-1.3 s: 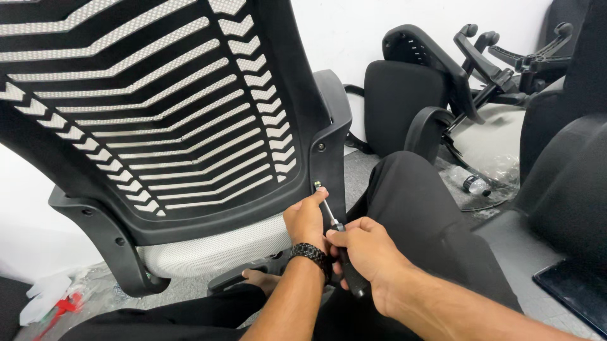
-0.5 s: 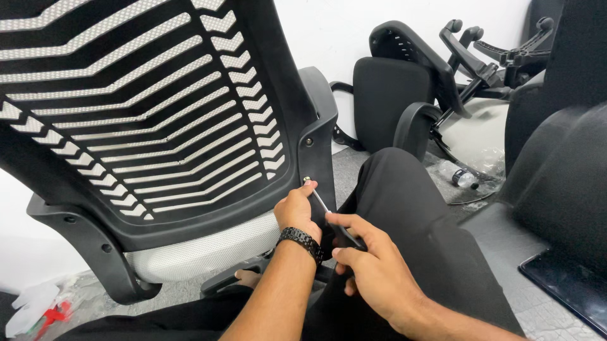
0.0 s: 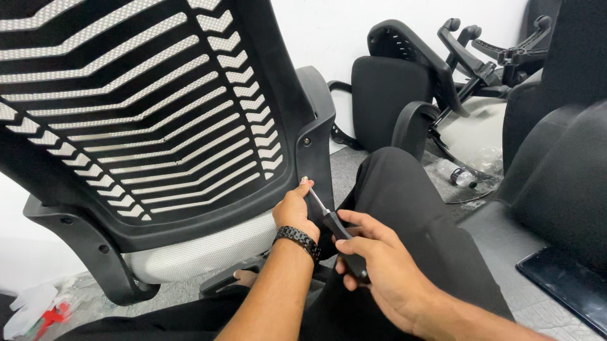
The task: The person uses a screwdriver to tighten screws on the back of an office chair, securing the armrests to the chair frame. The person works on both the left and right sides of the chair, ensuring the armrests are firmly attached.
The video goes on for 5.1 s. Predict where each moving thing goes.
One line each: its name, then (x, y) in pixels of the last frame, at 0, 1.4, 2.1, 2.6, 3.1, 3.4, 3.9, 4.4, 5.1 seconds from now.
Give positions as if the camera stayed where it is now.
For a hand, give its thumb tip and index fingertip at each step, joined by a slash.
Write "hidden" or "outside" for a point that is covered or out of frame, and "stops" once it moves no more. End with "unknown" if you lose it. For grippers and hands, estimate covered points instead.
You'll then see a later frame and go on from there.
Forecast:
black-handled flathead screwdriver: (336, 227) (341, 218) (361, 182) (345, 142) (328, 137) (334, 133) (327, 132) (342, 132) (346, 140)
left hand: (306, 179)/(308, 181) (310, 180)/(310, 185) (299, 187)/(301, 191) (302, 189)/(290, 203) (303, 189)/(289, 203) (303, 188)/(292, 204) (304, 189)/(291, 205) (301, 190)/(286, 202) (299, 189)/(297, 186)
right hand: (343, 238)/(337, 222) (350, 250)/(337, 204) (362, 192)/(382, 160) (339, 138)/(362, 104) (319, 137)/(336, 96) (327, 124)/(348, 91) (324, 125)/(339, 88) (344, 116)/(360, 91) (352, 121)/(366, 102)

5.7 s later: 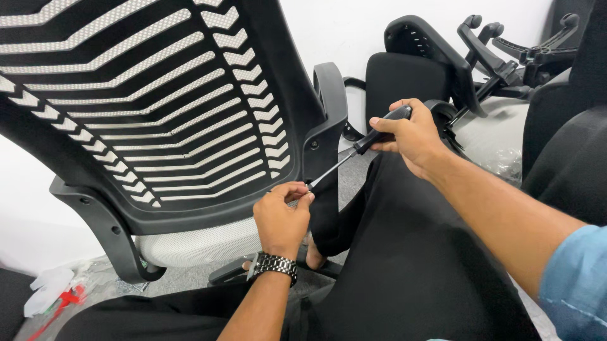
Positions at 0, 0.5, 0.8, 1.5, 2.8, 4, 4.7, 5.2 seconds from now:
black-handled flathead screwdriver: (363, 144) (278, 183) (267, 172) (249, 173) (311, 183) (332, 220) (336, 207) (345, 204)
small brass screw: (308, 187) (268, 211) (245, 225) (195, 255) hidden hidden hidden hidden
left hand: (307, 195)/(304, 192) (222, 237)/(216, 221) (204, 216)/(200, 200) (195, 260)/(186, 246) (295, 168)/(323, 154) (321, 184)/(343, 191) (326, 174)/(342, 179) (330, 171)/(353, 180)
right hand: (375, 120)/(389, 106) (291, 162)/(298, 155) (284, 155)/(293, 152) (272, 177)/(272, 162) (318, 193)/(302, 212) (327, 215)/(321, 241) (331, 206)/(321, 222) (334, 212)/(335, 225)

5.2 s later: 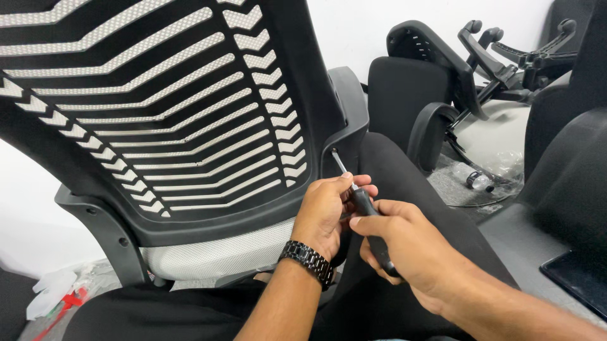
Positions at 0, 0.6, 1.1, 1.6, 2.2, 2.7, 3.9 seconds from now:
black-handled flathead screwdriver: (364, 206) (362, 198) (360, 195) (363, 188) (363, 188) (364, 190) (376, 185)
left hand: (346, 172)/(369, 181) (348, 167)/(350, 182) (348, 161)/(354, 174) (357, 159)/(350, 179) (356, 158)/(350, 175) (357, 162)/(356, 176) (357, 162)/(361, 165)
right hand: (354, 214)/(354, 227) (371, 196)/(354, 212) (356, 192)/(351, 213) (370, 183)/(354, 201) (368, 185)/(352, 203) (363, 186)/(353, 208) (386, 207)/(398, 201)

